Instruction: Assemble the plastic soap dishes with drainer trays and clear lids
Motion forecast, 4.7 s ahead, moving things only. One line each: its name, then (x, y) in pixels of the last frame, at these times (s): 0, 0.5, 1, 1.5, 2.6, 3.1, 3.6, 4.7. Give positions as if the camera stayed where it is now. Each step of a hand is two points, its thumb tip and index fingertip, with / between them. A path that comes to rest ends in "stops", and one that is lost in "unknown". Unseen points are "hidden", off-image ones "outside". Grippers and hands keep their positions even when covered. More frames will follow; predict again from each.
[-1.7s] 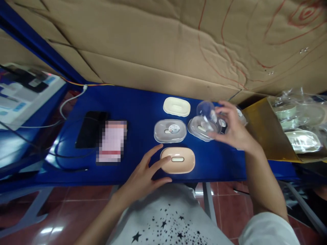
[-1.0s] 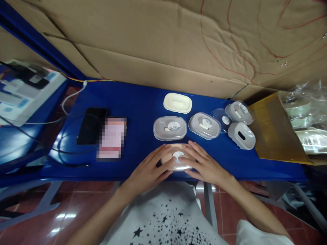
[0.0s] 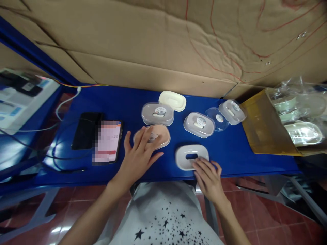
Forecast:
grey drainer tray: (192, 157) (174, 159) (166, 165) (189, 160) (192, 158) (192, 158) (191, 159) (188, 145)
cream soap dish base: (173, 101) (170, 100) (208, 149) hidden hidden hidden hidden hidden
clear lid with sticker: (217, 118) (217, 118) (217, 118) (217, 118) (219, 124) (226, 151) (191, 158) (187, 143)
left hand: (163, 152)/(164, 140) (167, 171)/(169, 166) (157, 180)/(159, 174) (181, 173)/(181, 170) (182, 178)/(184, 168) (183, 176)/(186, 167) (182, 170)/(186, 165) (180, 153)/(186, 148)
right hand: (199, 174)/(194, 165) (175, 107)/(175, 99) (215, 168)/(211, 163) (202, 174)/(209, 160) (216, 134)/(221, 127) (224, 163)/(232, 156) (196, 173)/(194, 163) (221, 140)/(221, 127)

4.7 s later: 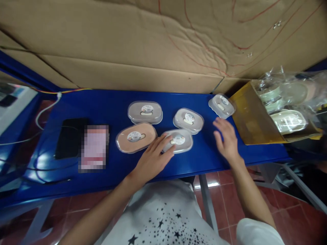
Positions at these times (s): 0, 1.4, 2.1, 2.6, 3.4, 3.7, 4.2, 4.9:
clear lid with sticker: (135, 137) (132, 118) (124, 122) stops
grey drainer tray: (177, 142) (169, 131) (169, 131) (169, 131) (169, 131) (168, 131) (176, 131) (195, 108)
clear lid with sticker: (177, 140) (172, 128) (168, 112) (166, 119) stops
grey drainer tray: (145, 114) (145, 114) (145, 114) (145, 114) (153, 103) (155, 102) (157, 104) (157, 104)
clear lid with sticker: (146, 110) (146, 110) (146, 110) (148, 98) (125, 100) stops
grey drainer tray: (188, 121) (188, 121) (188, 121) (190, 112) (206, 102) stops
clear lid with sticker: (189, 118) (189, 118) (201, 100) (203, 99) hidden hidden hidden hidden
clear lid with sticker: (223, 104) (213, 113) (219, 114) (226, 116) stops
left hand: (171, 152)/(176, 146) (132, 128)/(130, 122) (167, 125)/(169, 111) (150, 104)/(154, 93) (154, 112)/(158, 109) (157, 107)/(161, 102) (147, 130)/(152, 124) (141, 142)/(148, 136)
right hand: (211, 134)/(209, 122) (215, 121)/(216, 115) (205, 108)/(202, 101) (191, 121)/(186, 115) (195, 124)/(187, 122) (171, 144)/(163, 134) (176, 141)/(175, 134) (198, 119)/(192, 112)

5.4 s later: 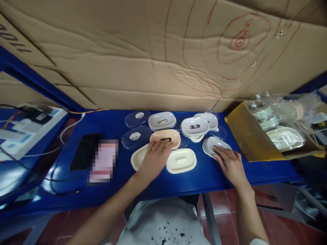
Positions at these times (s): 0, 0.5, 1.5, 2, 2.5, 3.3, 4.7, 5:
peach drainer tray: (165, 140) (165, 140) (165, 140) (165, 140) (165, 140) (169, 175) (163, 182) (163, 180)
cream soap dish base: (181, 161) (181, 161) (184, 157) (189, 155) (195, 154) stops
clear lid with sticker: (183, 141) (183, 141) (183, 141) (183, 141) (183, 141) (183, 141) (167, 173) (165, 179)
grey drainer tray: (162, 121) (166, 119) (148, 120) stops
grey drainer tray: (216, 147) (226, 133) (220, 133) stops
cream soap dish base: (140, 159) (140, 159) (141, 167) (157, 183) (160, 179) hidden hidden hidden
left hand: (167, 150)/(173, 144) (169, 124)/(168, 120) (145, 180)/(147, 179) (163, 196)/(167, 186) (161, 189)/(163, 175) (153, 190)/(155, 186) (151, 168)/(158, 163) (149, 177)/(156, 166)
right hand: (215, 156)/(213, 149) (226, 140)/(224, 135) (185, 171)/(180, 164) (175, 169)/(165, 162) (195, 166)/(191, 157) (181, 186)/(175, 174) (177, 185)/(175, 172) (172, 194)/(172, 169)

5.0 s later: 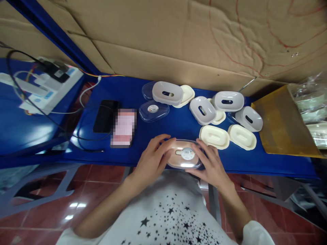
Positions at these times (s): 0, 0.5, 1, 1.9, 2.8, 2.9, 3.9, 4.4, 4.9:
peach drainer tray: (182, 154) (180, 153) (178, 151) (168, 125) stops
grey drainer tray: (203, 110) (203, 110) (203, 110) (203, 110) (196, 144) (193, 145) stops
cream soap dish base: (214, 137) (214, 137) (214, 137) (192, 147) hidden hidden hidden hidden hidden
clear lid with sticker: (184, 153) (182, 152) (179, 150) (168, 123) stops
grey drainer tray: (228, 101) (228, 101) (228, 101) (228, 101) (228, 101) (228, 101) (228, 100) (198, 115) (195, 107)
left hand: (170, 149)/(176, 140) (170, 163)/(178, 155) (169, 164)/(168, 155) (188, 160)/(192, 153) (179, 160)/(180, 157) (179, 160)/(179, 157) (178, 164)/(183, 156) (183, 165)/(189, 156) (182, 165)/(188, 156)
right hand: (188, 168)/(193, 146) (191, 166)/(184, 159) (189, 164)/(180, 160) (204, 140)/(202, 127) (209, 161)/(199, 159) (208, 161)/(199, 158) (229, 110)/(224, 107) (202, 125)/(198, 118) unknown

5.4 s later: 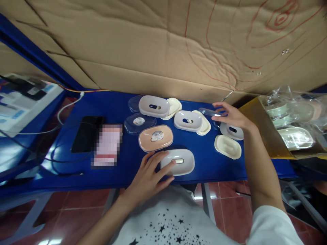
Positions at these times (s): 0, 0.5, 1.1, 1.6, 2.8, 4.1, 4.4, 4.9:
grey drainer tray: (177, 162) (177, 163) (179, 160) (178, 159) (180, 161) (183, 155) (182, 154) (193, 138)
clear lid with sticker: (212, 113) (194, 120) (197, 116) (184, 156) (181, 159) (183, 153) (183, 153) (193, 136)
cream soap dish base: (228, 146) (228, 146) (228, 146) (228, 146) (228, 146) (228, 146) (228, 146) (210, 163)
left hand: (170, 174)/(175, 164) (172, 175)/(175, 166) (172, 174)/(175, 169) (169, 174)/(171, 162) (174, 171)/(176, 157) (178, 167)/(181, 156) (177, 166)/(181, 157) (188, 152)/(191, 140)
right hand: (211, 119)/(211, 107) (193, 128)/(202, 125) (193, 123)/(202, 114) (192, 174)/(192, 157) (187, 174)/(183, 160) (191, 166)/(190, 149) (195, 165)/(195, 149) (207, 178)/(205, 164)

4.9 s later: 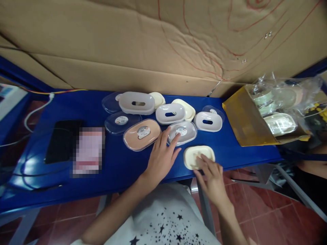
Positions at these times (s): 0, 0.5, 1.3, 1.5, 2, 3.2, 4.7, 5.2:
clear lid with sticker: (123, 122) (123, 122) (123, 122) (123, 122) (123, 122) (123, 122) (106, 130) (150, 166)
grey drainer tray: (208, 121) (212, 125) (163, 164) (162, 163) (164, 159) (166, 161) (164, 154) (192, 150)
clear lid with sticker: (213, 112) (213, 112) (213, 112) (213, 112) (213, 112) (169, 160) (166, 153) (195, 149)
cream soap dish base: (199, 157) (162, 166) hidden hidden hidden hidden hidden hidden
left hand: (177, 148)/(180, 136) (157, 179)/(163, 174) (156, 177)/(160, 164) (156, 176)/(160, 163) (152, 173)/(161, 167) (157, 174)/(163, 163) (112, 140)/(103, 132) (146, 183)/(142, 175)
right hand: (198, 172)/(196, 159) (216, 137)/(213, 131) (173, 178)/(164, 175) (172, 177)/(162, 174) (171, 173)/(164, 172) (182, 174)/(173, 165) (172, 167)/(170, 153) (197, 161)/(197, 149)

